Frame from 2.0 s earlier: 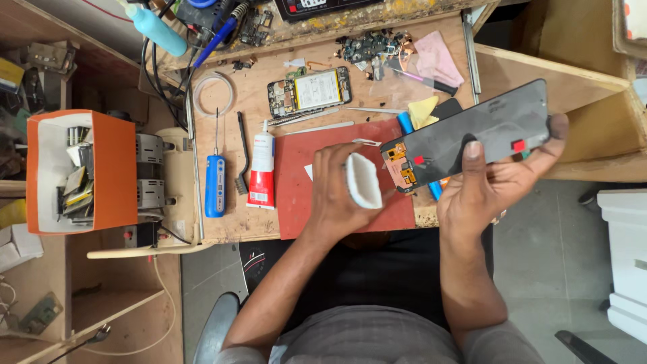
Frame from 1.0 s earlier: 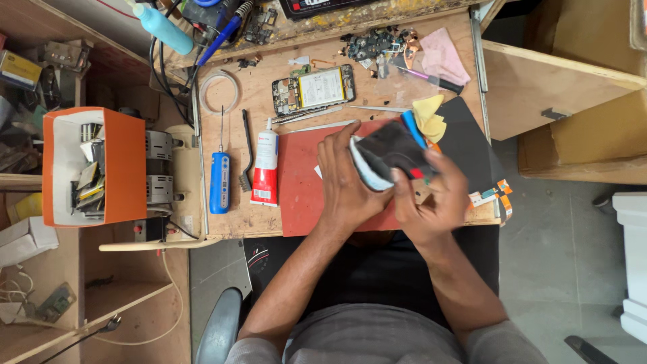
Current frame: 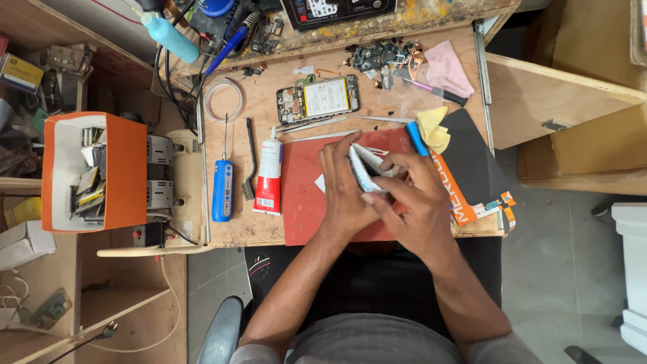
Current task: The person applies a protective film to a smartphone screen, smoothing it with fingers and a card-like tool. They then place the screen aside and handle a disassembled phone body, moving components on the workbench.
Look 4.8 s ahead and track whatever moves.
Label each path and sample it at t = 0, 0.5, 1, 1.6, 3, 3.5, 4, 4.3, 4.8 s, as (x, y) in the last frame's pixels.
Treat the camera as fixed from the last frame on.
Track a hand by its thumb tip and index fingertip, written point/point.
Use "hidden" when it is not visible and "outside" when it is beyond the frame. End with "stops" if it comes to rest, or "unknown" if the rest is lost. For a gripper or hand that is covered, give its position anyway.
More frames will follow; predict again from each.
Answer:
white screen sleeve with blue print: (367, 170) (351, 177) (353, 177) (364, 174) hidden hidden hidden hidden hidden
disassembled phone body: (317, 99) (317, 99) (317, 99) (317, 99) (317, 99) (317, 99) (317, 99) (312, 96) (340, 114)
left hand: (394, 179)/(355, 130) (352, 186)/(347, 173) (349, 183)/(343, 165) (380, 200)/(343, 147) unknown
right hand: (368, 195)/(375, 178) (372, 191)/(375, 174) (373, 187)/(377, 163) (374, 197)/(383, 181) (374, 156)/(374, 144) (370, 156)/(366, 143) (356, 134)/(353, 110) (334, 107)/(319, 68) (350, 116)/(351, 93)

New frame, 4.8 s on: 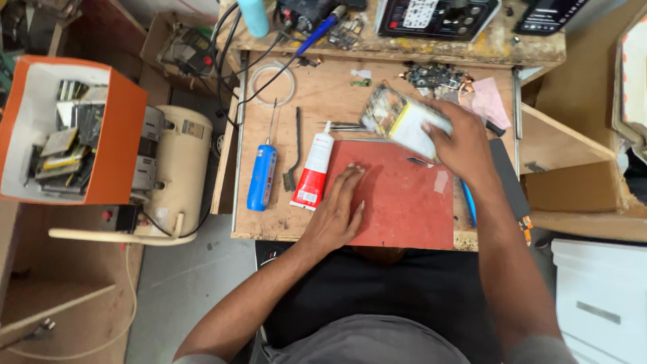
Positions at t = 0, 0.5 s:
disassembled phone body: (406, 121) (382, 203)
left hand: (361, 202)/(359, 168) (353, 198)/(347, 163)
right hand: (421, 125)/(426, 104) (388, 203)/(391, 182)

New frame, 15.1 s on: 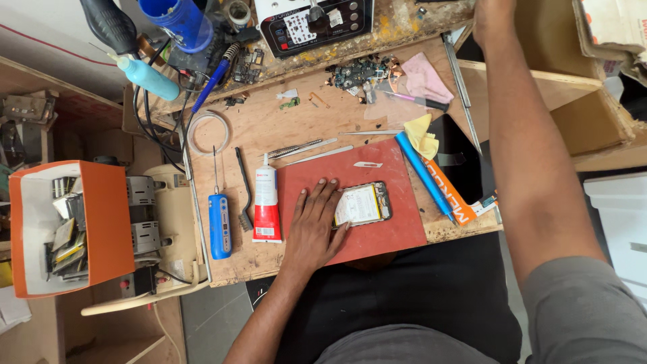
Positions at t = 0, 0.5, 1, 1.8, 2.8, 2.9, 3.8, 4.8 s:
disassembled phone body: (354, 205) (354, 205) (354, 205) (354, 205) (358, 211) (357, 211) (351, 222) (351, 222)
black replacement phone screen: (461, 160) (461, 160) (461, 160) (461, 160) (461, 160) (461, 160) (460, 165) (347, 213)
orange Mercury card packet: (450, 193) (450, 193) (450, 193) (450, 193) (450, 193) (450, 193) (449, 204) (344, 210)
left hand: (349, 222)/(339, 189) (350, 224)/(340, 190) (351, 234)/(340, 200) (351, 251)/(339, 214) (348, 238)/(320, 196) (347, 237)/(321, 196) (346, 238)/(326, 202) (345, 217)/(337, 208)

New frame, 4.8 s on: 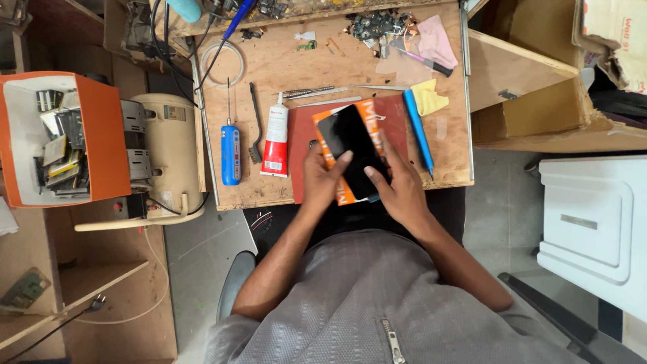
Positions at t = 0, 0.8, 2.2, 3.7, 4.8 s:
disassembled phone body: (358, 157) (358, 157) (354, 153) (340, 158) (326, 157)
black replacement phone screen: (353, 152) (325, 168) (311, 168) (416, 152) (398, 155)
orange Mercury card packet: (349, 150) (322, 166) (311, 166) (411, 149) (391, 145)
blue pen-shaped tool: (419, 130) (374, 71) (365, 71) stops
yellow cloth: (429, 97) (376, 49) (359, 48) stops
silver tweezers: (383, 87) (352, 53) (380, 56) stops
left hand: (351, 155)/(344, 146) (320, 169)/(315, 151) (305, 167)/(302, 147) (333, 161)/(333, 162) (310, 186)/(301, 164)
right hand: (375, 166)/(389, 134) (390, 78)/(374, 62) (363, 171)/(353, 133) (435, 148)/(442, 138) (327, 168)/(322, 163)

